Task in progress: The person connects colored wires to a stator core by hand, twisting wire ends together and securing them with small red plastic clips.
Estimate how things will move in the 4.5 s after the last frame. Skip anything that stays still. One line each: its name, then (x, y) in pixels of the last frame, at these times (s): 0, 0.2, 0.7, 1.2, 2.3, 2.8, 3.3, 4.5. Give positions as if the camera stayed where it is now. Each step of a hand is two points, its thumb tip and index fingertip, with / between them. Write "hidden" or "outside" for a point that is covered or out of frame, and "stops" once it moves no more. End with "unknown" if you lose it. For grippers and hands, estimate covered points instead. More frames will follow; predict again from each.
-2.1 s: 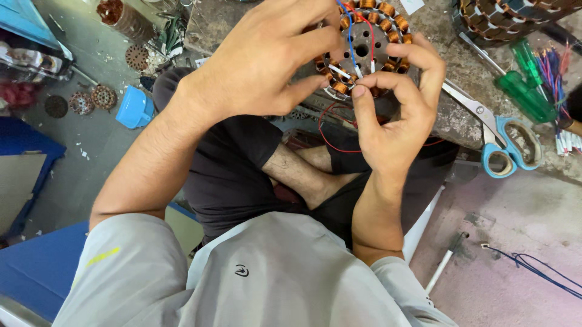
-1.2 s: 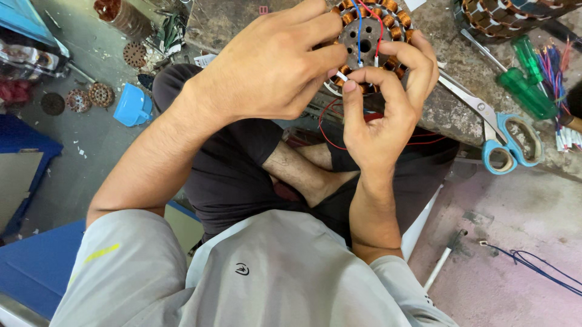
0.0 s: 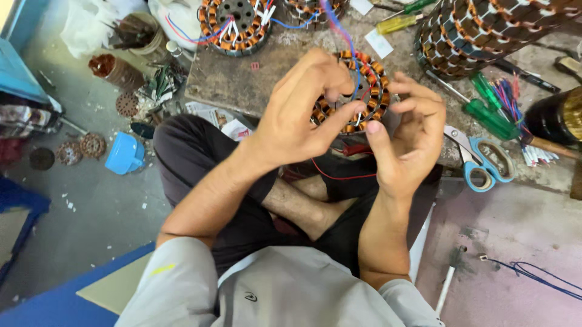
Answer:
copper-wound stator core: (353, 92) (338, 77) stops
bunch of red, blue and black lead wires: (350, 53) (340, 60) (323, 104) (335, 113) (349, 120) (333, 145) (308, 102) (344, 135)
left hand: (362, 108)/(350, 89) (352, 110)/(322, 99) (336, 130)/(299, 114) (326, 116)/(316, 97) (329, 111)/(319, 96) (324, 139)/(320, 121) (300, 104)/(292, 88) (324, 128)/(316, 111)
right hand: (370, 118)/(396, 109) (389, 82)/(396, 64) (313, 122)/(306, 92) (328, 110)/(343, 98) (379, 130)/(376, 123) (278, 150)/(291, 119) (281, 137)/(278, 113) (370, 144)/(374, 130)

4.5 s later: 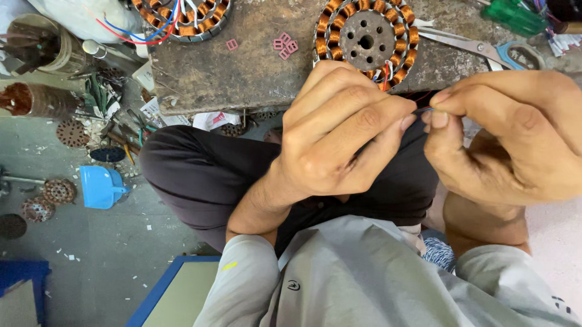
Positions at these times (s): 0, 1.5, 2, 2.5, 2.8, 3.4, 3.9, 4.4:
bunch of red, blue and black lead wires: (418, 110) (403, 98) (405, 103) (421, 81) (414, 80) (426, 35) (408, 16) (399, 14)
small red plastic clip: hidden (417, 95) (412, 98) (428, 79) (425, 72) (422, 40) (388, 55) (385, 45)
left hand: (407, 114)/(405, 100) (388, 105)/(402, 91) (404, 97)/(388, 50) (429, 103)/(418, 68) (423, 97)/(418, 68) (428, 54)/(410, 34) (402, 64)/(378, 49) (379, 54)/(382, 40)
right hand: (449, 108)/(463, 94) (425, 99)/(434, 99) (424, 108)/(439, 101) (440, 71)/(458, 67) (437, 66)/(456, 64) (464, 4)/outside outside outside

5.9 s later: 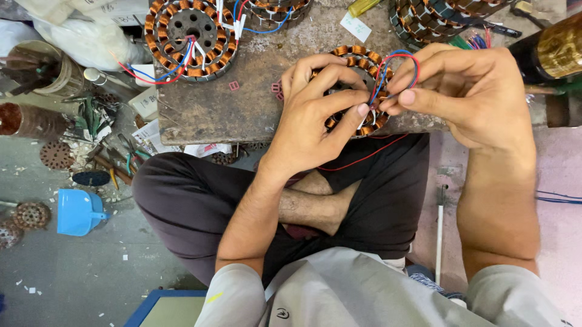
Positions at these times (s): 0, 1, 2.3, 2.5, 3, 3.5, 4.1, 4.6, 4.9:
bunch of red, blue and black lead wires: (393, 62) (382, 65) (360, 80) (363, 88) (375, 131) (376, 138) (376, 128) (379, 129) (381, 130)
right hand: (404, 97)/(405, 83) (381, 100)/(387, 91) (376, 115)/(375, 96) (382, 132)/(390, 116) (390, 164)/(398, 159) (383, 134)/(400, 117) (388, 128)/(413, 116) (399, 135)/(428, 122) (380, 138)/(392, 129)

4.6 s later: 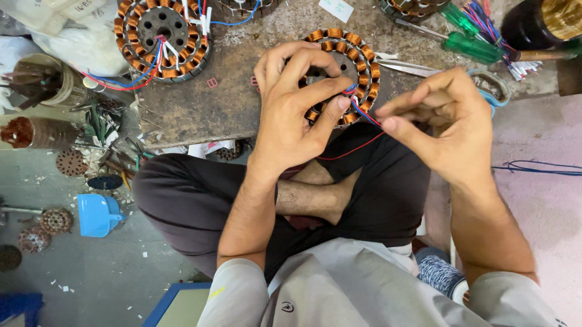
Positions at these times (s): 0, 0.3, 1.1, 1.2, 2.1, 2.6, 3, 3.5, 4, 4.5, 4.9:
bunch of red, blue and black lead wires: (366, 115) (367, 116) (367, 115) (369, 119) (366, 127) (362, 133) (373, 130) (400, 115) (317, 47) (326, 60) (402, 128)
left hand: (348, 104)/(349, 86) (348, 104)/(350, 87) (347, 103)/(348, 89) (347, 103)/(347, 89) (349, 100)/(349, 88) (345, 99)/(347, 89) (346, 98)/(348, 90) (348, 111)/(355, 81) (345, 92)/(341, 84) (332, 104)/(340, 86) (344, 106)/(348, 92)
right hand: (390, 119)/(420, 102) (369, 124)/(380, 114) (375, 146)/(384, 131) (373, 134)/(384, 122) (381, 158)/(382, 145) (373, 145)/(376, 115) (399, 127)/(382, 119) (420, 116)/(422, 108) (344, 134)/(357, 103) (344, 111)/(356, 84) (359, 104)/(363, 101)

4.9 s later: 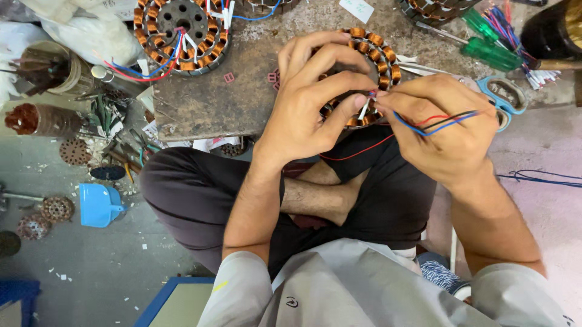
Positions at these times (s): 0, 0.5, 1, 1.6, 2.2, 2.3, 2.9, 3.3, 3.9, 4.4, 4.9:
bunch of red, blue and black lead wires: (423, 127) (397, 151) (412, 135) (408, 57) (328, 51) (358, 41) (387, 55) (365, 103) (346, 56) (363, 49) (362, 52)
small red plastic clip: (372, 94) (373, 93) (374, 92) hidden hidden hidden (369, 81) (368, 81) stops
left hand: (364, 102)/(368, 88) (365, 93)/(377, 85) (363, 97)/(377, 87) (357, 90)/(380, 75) (354, 87)/(360, 70) (355, 87)/(358, 71) (362, 91)/(355, 79) (360, 90)/(359, 82) (360, 90)/(363, 79) (353, 84)/(356, 60) (355, 92)/(367, 78)
right hand: (379, 100)/(384, 97) (373, 92)/(380, 96) (381, 98)/(385, 99) (378, 84)/(403, 84) (349, 121)/(369, 85) (350, 121)/(370, 88) (375, 110)/(377, 97) (379, 96)/(386, 85) (373, 95)/(386, 82) (364, 122)/(369, 100) (368, 107)/(376, 106)

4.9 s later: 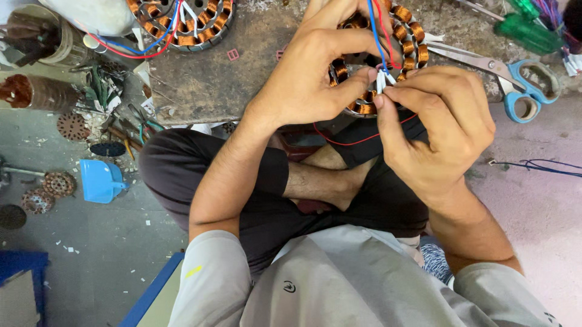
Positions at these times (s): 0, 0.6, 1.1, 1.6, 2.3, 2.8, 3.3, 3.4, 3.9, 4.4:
copper-wound stator core: (376, 58) (376, 56) (361, 68) (363, 54) stops
bunch of red, blue and black lead wires: (380, 32) (389, 29) (385, 24) (457, 108) (441, 116) (439, 116) (419, 107) (396, 77) (379, 106) (368, 100)
long thin red wire: (352, 144) (352, 144) (352, 144) hidden hidden hidden (417, 115) (423, 109) (427, 103) (453, 65)
left hand: (369, 77)/(384, 62) (367, 57)/(372, 15) (386, 44)/(382, 16) (435, 121)/(456, 98) (433, 119)/(436, 103) (429, 120)/(436, 101) (416, 103)/(412, 94) (399, 81)/(394, 71) (416, 137)/(415, 117) (415, 119)/(402, 110)
right hand: (382, 95)/(393, 95) (374, 95)/(384, 76) (380, 98)/(383, 81) (485, 121)/(509, 100) (479, 112)/(503, 115) (471, 116)/(504, 106) (440, 113)/(458, 113) (446, 113)/(465, 111) (425, 119)/(451, 104) (423, 112)/(445, 108)

